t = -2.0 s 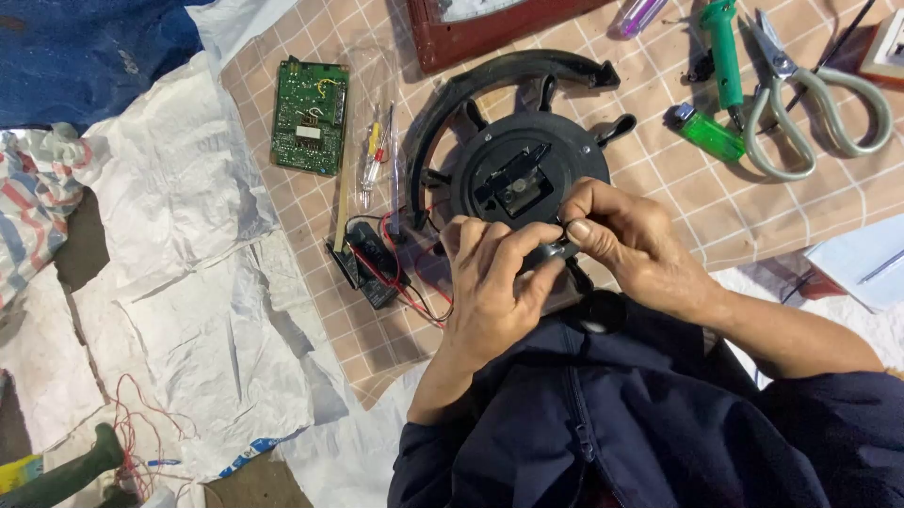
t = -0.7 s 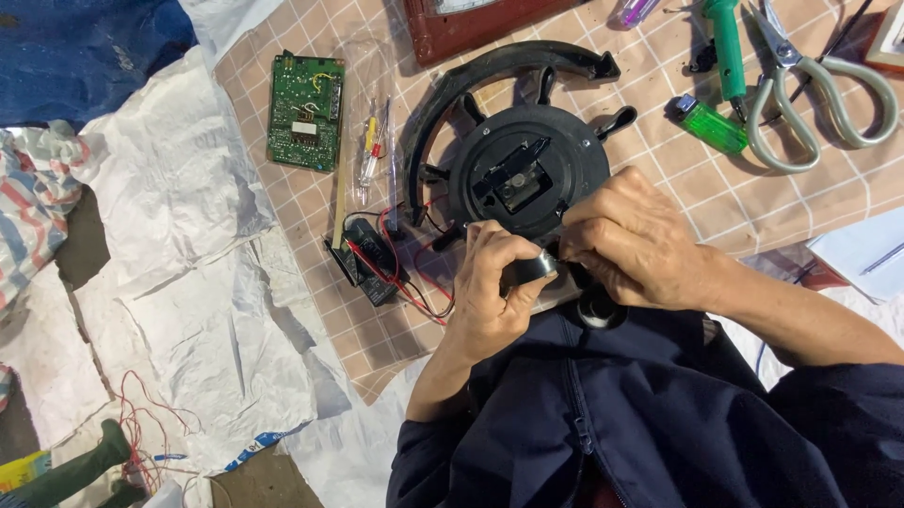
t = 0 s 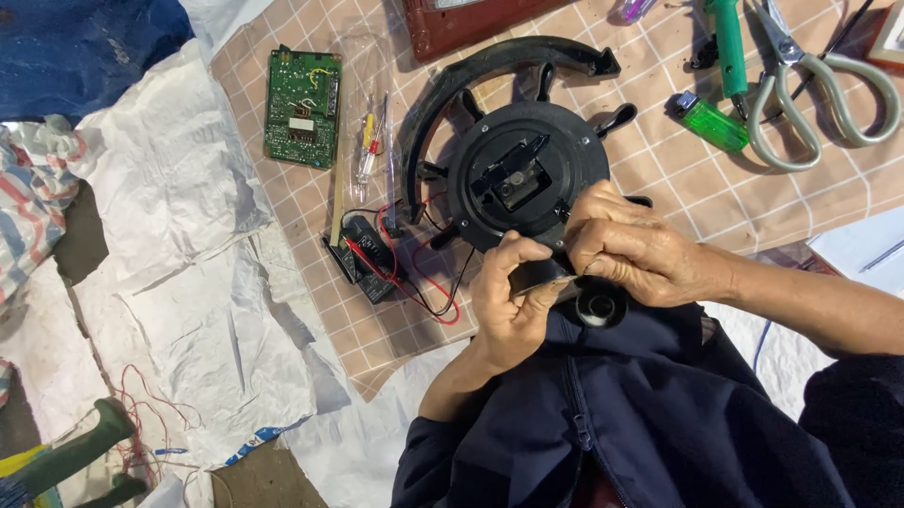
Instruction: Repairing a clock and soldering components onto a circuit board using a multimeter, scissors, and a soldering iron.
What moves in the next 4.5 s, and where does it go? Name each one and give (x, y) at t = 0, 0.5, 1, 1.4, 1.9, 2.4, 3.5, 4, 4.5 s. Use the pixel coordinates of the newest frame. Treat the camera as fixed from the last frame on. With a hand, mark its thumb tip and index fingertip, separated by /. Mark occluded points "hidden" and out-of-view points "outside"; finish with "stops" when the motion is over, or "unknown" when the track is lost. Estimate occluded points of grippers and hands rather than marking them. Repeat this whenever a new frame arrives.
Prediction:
black electrical tape roll: (538, 272) (526, 268) (537, 271) (530, 285) (483, 266) (502, 276) (529, 267) (530, 273) (538, 267)
left hand: (562, 270)/(537, 252) (545, 266)/(522, 256) (546, 271)/(558, 279) (548, 290)/(530, 274) (498, 273)/(478, 279) (519, 272)/(500, 276) (525, 268)/(527, 278) (516, 265)/(538, 286) (545, 262)/(560, 240)
right hand: (581, 262)/(577, 276) (579, 274)/(567, 245) (560, 270)/(569, 269) (568, 274)/(567, 276) (548, 297)/(520, 263) (525, 269)/(538, 263) (558, 286)/(554, 256) (552, 281)/(560, 276) (572, 277)/(582, 264)

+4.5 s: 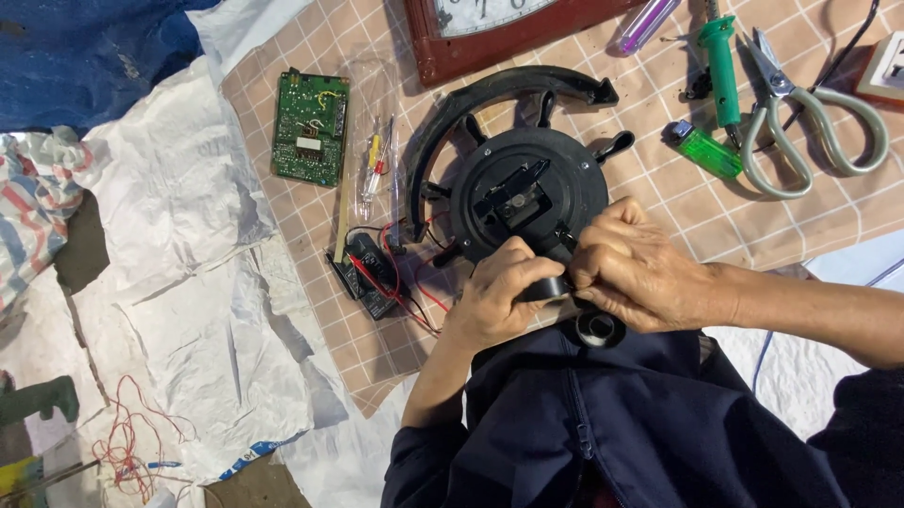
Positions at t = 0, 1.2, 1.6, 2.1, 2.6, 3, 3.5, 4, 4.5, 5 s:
black electrical tape roll: (544, 286) (534, 222) (537, 213) (519, 231) (531, 226) (529, 232) (542, 241) (541, 246) (543, 238) (532, 240)
grey-handled scissors: (797, 116) (797, 116) (797, 116) (807, 115) (636, 337) (629, 325) (639, 328) (764, 167) (784, 113) (784, 113)
left hand: (552, 283)/(566, 262) (571, 247)/(544, 226) (543, 244)/(528, 231) (528, 271)/(516, 245) (530, 254)/(523, 239) (532, 278)/(535, 249) (545, 286)/(553, 266) (544, 260)/(541, 260) (560, 264)/(549, 248) (554, 255)/(550, 238)
right hand: (578, 297)/(587, 284) (577, 216)/(579, 230) (715, 180)/(736, 139) (804, 148)/(818, 137) (751, 358)/(600, 327) (731, 346)/(595, 337) (714, 334)/(615, 348) (743, 181)/(771, 163) (734, 177)/(743, 166) (568, 264)/(569, 260)

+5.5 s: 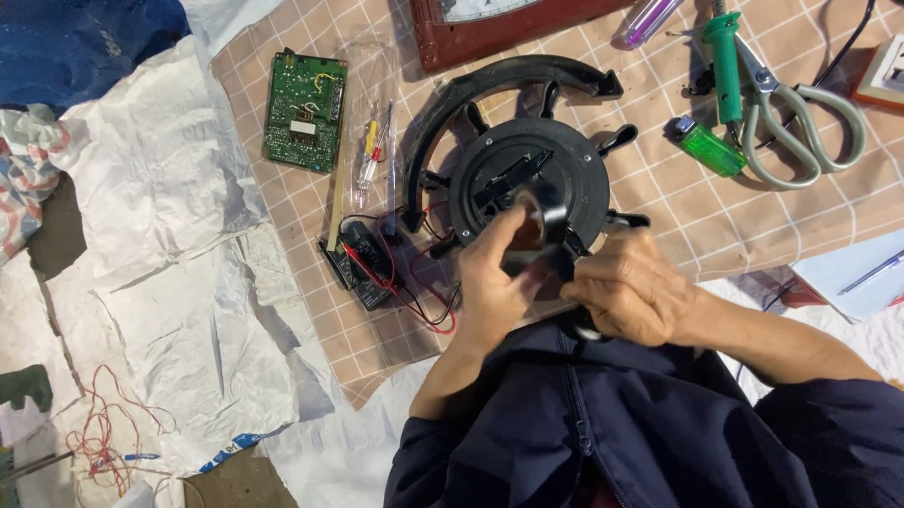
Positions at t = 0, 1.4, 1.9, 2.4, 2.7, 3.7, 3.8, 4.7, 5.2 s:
black electrical tape roll: (538, 219) (468, 277) (503, 284) (526, 291) (527, 293) (527, 254) (525, 251) (512, 243) (514, 246)
strip of black tape: hidden hidden (592, 239) (644, 214) (660, 221) (746, 99) (729, 95) (576, 248) (600, 227)
left hand: (546, 252)/(536, 206) (422, 273)/(466, 250) (464, 300)/(493, 296) (510, 304)/(513, 316) (525, 296)/(521, 312) (515, 281)/(519, 276) (516, 282)/(520, 273) (512, 274)/(487, 254) (501, 268)/(513, 241)
right hand: (577, 285)/(570, 290) (613, 274)/(624, 267) (638, 217)/(626, 216) (734, 135)/(732, 147) (756, 186)/(781, 144) (814, 78)/(836, 47) (793, 69)/(784, 50) (607, 264)/(576, 262) (623, 217)/(622, 203)

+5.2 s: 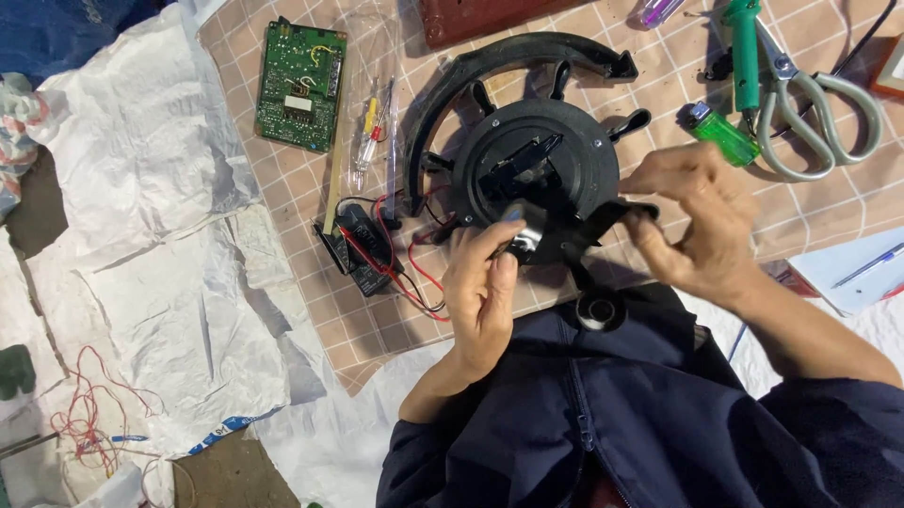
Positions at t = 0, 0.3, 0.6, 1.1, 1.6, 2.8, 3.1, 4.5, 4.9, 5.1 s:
black electrical tape roll: (520, 234) (513, 236) (468, 235) (430, 243) (373, 224) (478, 135) (477, 137) (504, 217) (520, 230) (540, 249)
strip of black tape: (607, 216) (659, 170) (604, 173) (469, 195) (482, 164) (538, 158) stops
left hand: (506, 257)/(519, 228) (495, 253)/(500, 225) (450, 249)/(448, 227) (412, 259)/(410, 241) (363, 247)/(353, 234) (478, 156)/(469, 144) (476, 160)/(466, 147) (525, 246)/(524, 218) (550, 251)/(537, 241) (552, 277)/(538, 282)
right hand: (632, 207)/(632, 192) (701, 143)/(672, 151) (651, 129)/(620, 151) (480, 156)/(481, 171) (541, 121)/(517, 130) (591, 146)/(579, 145) (611, 177)/(588, 149) (534, 231)/(532, 216) (555, 226)/(555, 229) (573, 211)/(577, 222)

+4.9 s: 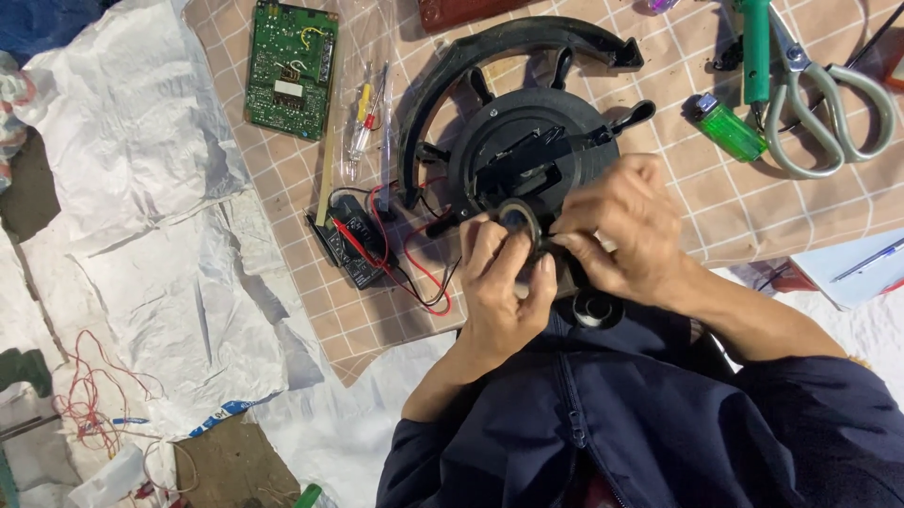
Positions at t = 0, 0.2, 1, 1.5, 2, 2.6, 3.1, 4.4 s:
black electrical tape roll: (518, 233) (537, 253) (536, 281) (530, 300) (553, 285) (539, 237) (534, 239) (356, 59)
left hand: (549, 257)/(536, 244) (551, 283)/(536, 286) (534, 314)/(524, 316) (528, 325)/(542, 319) (558, 326)/(556, 295) (537, 267)/(514, 240) (525, 258)/(502, 225) (458, 168)/(468, 148)
right hand: (555, 230)/(555, 232) (573, 214)/(578, 226) (595, 274)/(584, 272) (564, 309)/(546, 273) (569, 281)/(542, 256) (553, 246)/(555, 258) (546, 230)/(531, 270) outside/(668, 498)

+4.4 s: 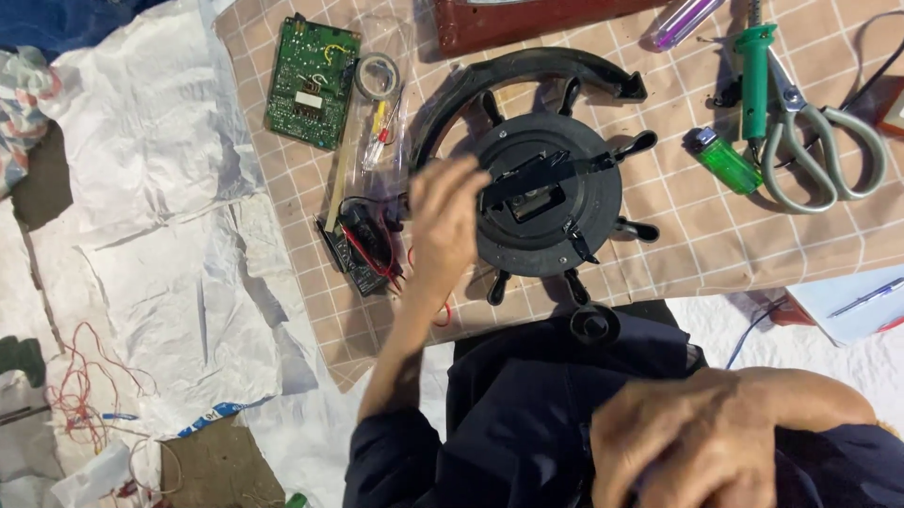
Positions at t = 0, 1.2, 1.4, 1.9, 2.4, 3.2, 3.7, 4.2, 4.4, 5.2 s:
left hand: (466, 186)/(477, 169) (471, 220)/(467, 197) (491, 231)/(484, 202) (484, 242)/(473, 218) (491, 247)/(469, 206) (506, 247)/(492, 206) (505, 242)/(493, 201) (507, 243)/(497, 203) (507, 242)/(497, 201) (498, 248)/(479, 201)
right hand: outside (624, 211)/(607, 202) (591, 202)/(582, 178) (554, 209)/(547, 169) (554, 212)/(550, 175) (635, 169)/(622, 159) (608, 194)/(610, 159) (587, 219)/(594, 185) (599, 204)/(600, 170) (557, 211)/(540, 161)

